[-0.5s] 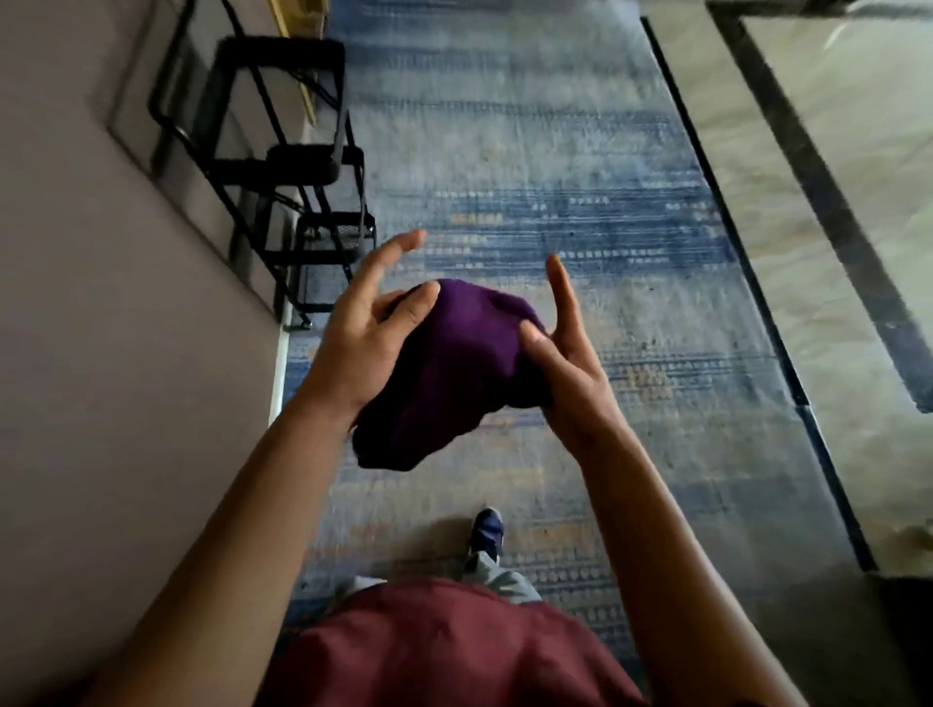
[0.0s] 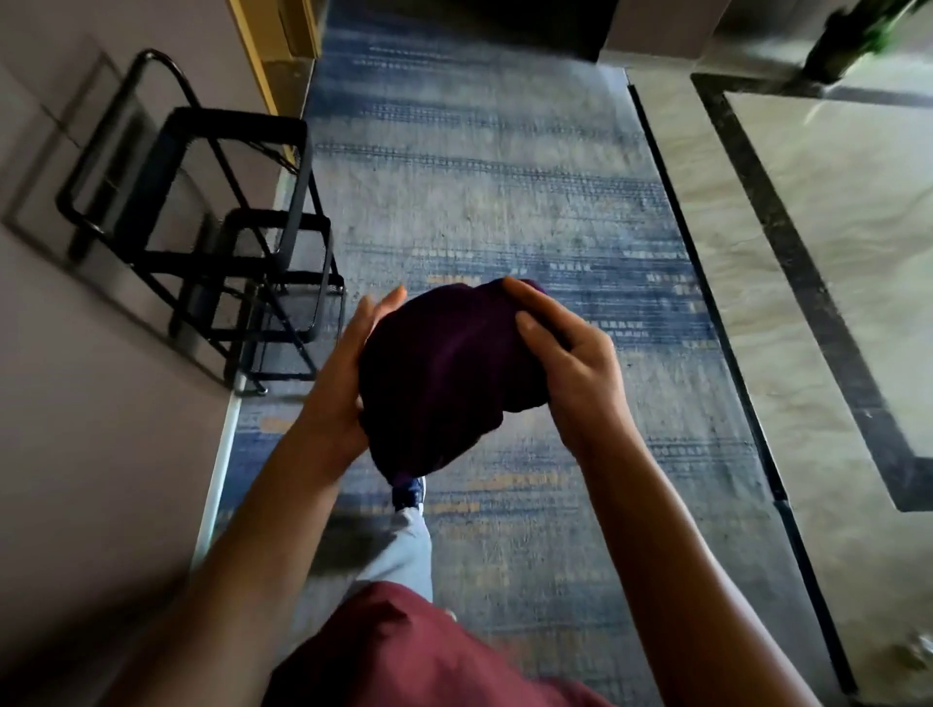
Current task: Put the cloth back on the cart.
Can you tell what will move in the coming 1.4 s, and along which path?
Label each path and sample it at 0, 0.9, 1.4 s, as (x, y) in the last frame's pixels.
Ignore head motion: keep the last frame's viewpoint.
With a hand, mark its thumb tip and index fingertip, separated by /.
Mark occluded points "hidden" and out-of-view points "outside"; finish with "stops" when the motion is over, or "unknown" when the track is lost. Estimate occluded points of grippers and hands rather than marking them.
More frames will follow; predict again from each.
purple cloth: (449, 367) (315, 83) (239, 130)
left hand: (388, 298)/(417, 294) (292, 69)/(279, 55) (219, 134)/(193, 125)
right hand: (520, 320)/(509, 284) (340, 49)/(337, 34) (263, 111)/(238, 82)

